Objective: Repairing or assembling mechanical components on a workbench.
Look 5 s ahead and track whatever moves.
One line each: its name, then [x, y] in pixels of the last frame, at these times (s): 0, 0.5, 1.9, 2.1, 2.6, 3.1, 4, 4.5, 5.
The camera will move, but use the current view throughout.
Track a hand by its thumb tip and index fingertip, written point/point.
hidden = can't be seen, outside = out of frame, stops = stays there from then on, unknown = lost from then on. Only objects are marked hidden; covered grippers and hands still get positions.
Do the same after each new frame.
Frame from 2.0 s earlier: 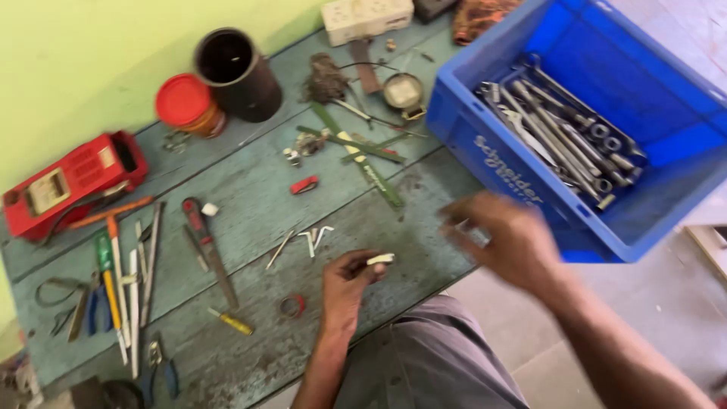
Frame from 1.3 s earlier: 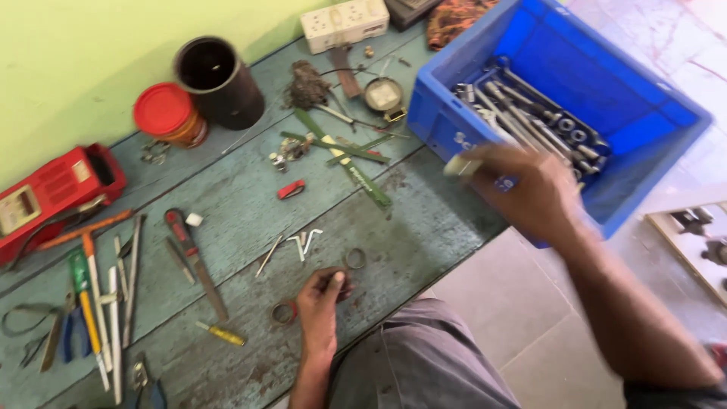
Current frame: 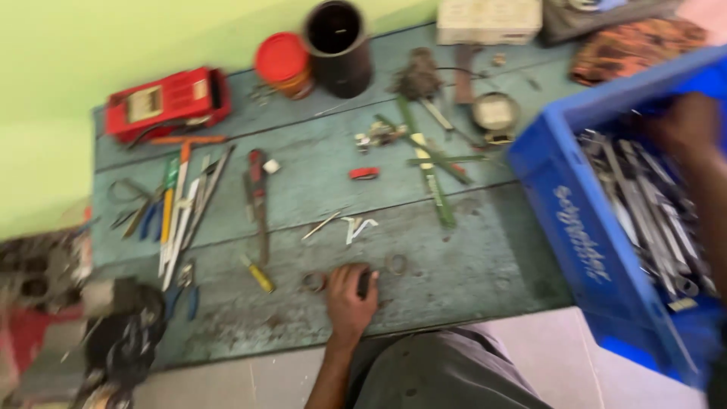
small shiny metal socket piece: hidden hidden [672, 85] [665, 120] hidden hidden hidden hidden hidden
metal ring sleeve: [395, 264] [395, 264] [395, 264] [395, 264] [395, 264] [395, 264] [322, 247] hidden hidden
small yellow screwdriver: [259, 275] [259, 275] [259, 275] [259, 275] [259, 275] [259, 275] [259, 275] [275, 247] [275, 171]
left hand: [373, 272]/[364, 267] [365, 279]/[361, 274] [309, 301]/[297, 286] [306, 296]/[279, 276] [300, 299]/[275, 287] [294, 298]/[276, 286] [255, 301]/[237, 289] [245, 301]/[233, 289] [249, 296]/[243, 287]
right hand: [629, 119]/[650, 104] [524, 235]/[533, 213] [660, 97]/[681, 75] [665, 127]/[677, 111] [637, 130]/[649, 119] [573, 206]/[577, 184] [301, 242]/[301, 241] [273, 264]/[273, 245] [250, 190]/[274, 177]

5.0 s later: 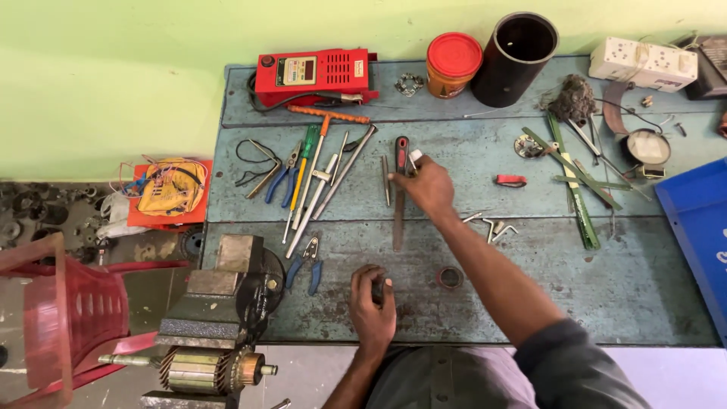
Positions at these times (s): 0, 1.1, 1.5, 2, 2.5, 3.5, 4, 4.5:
small yellow screwdriver: [413, 166] [393, 172] [418, 191] [418, 191] [418, 191] [535, 199] hidden hidden
small white cap: [416, 156] [414, 154] [368, 100] stops
left hand: [388, 280]/[382, 270] [384, 276]/[380, 268] [380, 279]/[374, 272] [369, 273]/[360, 269] [384, 266]/[377, 263] [379, 272]/[372, 267] [380, 272]/[374, 268] [394, 254]/[388, 249]
right hand: [391, 178]/[413, 172] [384, 190]/[396, 177] [506, 190]/[516, 194] outside outside [542, 172]/[522, 182] unknown

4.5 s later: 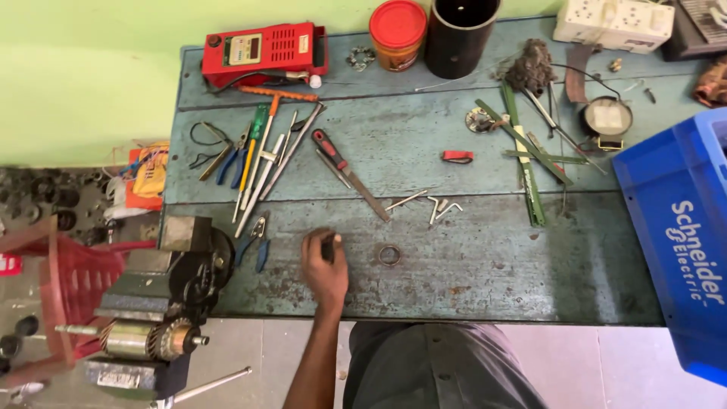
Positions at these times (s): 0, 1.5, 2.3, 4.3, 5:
file with red and black handle: [350, 174] [350, 174] [325, 177] hidden hidden
short steel punch: [333, 168] [492, 264] hidden hidden hidden
left hand: [336, 238]/[330, 233] [431, 219]/[431, 216] [303, 150]/[305, 154] [409, 257]/[392, 232] [431, 248]/[428, 237]

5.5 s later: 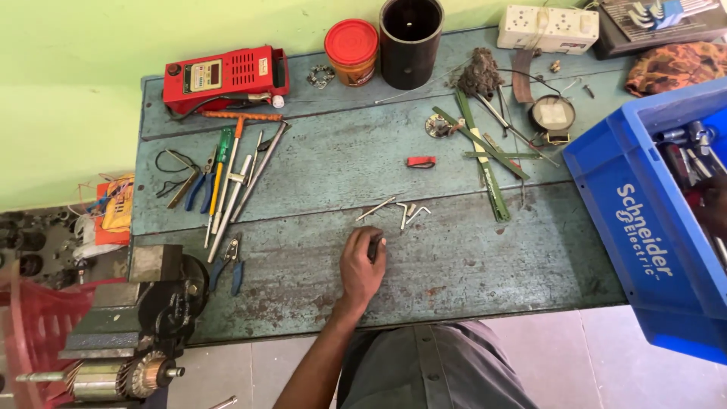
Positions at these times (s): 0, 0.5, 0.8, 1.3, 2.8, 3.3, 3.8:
left hand: [382, 241]/[378, 233] [378, 241]/[370, 225] [381, 217]/[374, 200] [405, 240]/[401, 235] [408, 234]/[390, 218] [410, 219]/[410, 206] [415, 224]/[408, 215]

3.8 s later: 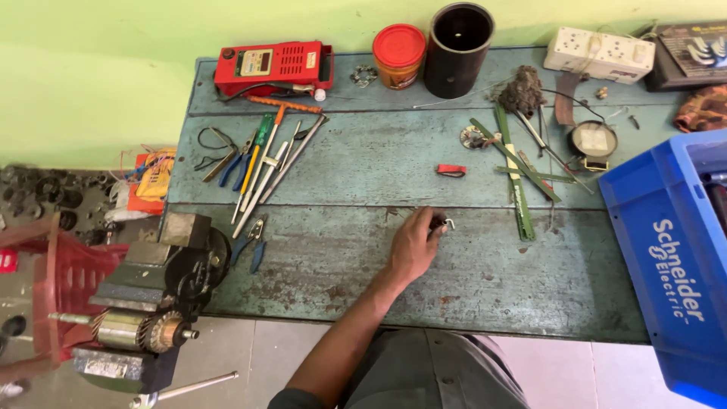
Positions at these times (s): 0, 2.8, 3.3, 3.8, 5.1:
steel sliding T-bar handle: [259, 187] [280, 170] [279, 148] [442, 241] outside
left hand: [445, 230]/[440, 220] [264, 169]/[261, 162] [275, 170]/[267, 157] [425, 256]/[433, 233] unknown

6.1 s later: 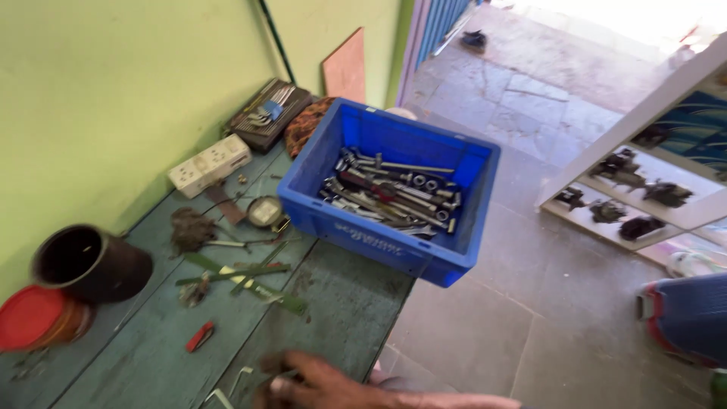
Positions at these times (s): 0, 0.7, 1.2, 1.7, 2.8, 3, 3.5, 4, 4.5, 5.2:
long steel wrench bar: hidden [368, 165] [383, 201] [400, 211] hidden hidden hidden hidden hidden hidden
long green and yellow screwdriver: outside outside outside outside outside outside outside outside [335, 242] [377, 165]
left hand: [299, 388]/[299, 371] outside outside outside outside outside outside outside [258, 397]/[259, 377] outside/[258, 402]
right hand: [285, 374]/[274, 358] [371, 158]/[360, 173] [374, 208]/[379, 204] [381, 205]/[380, 201] unknown

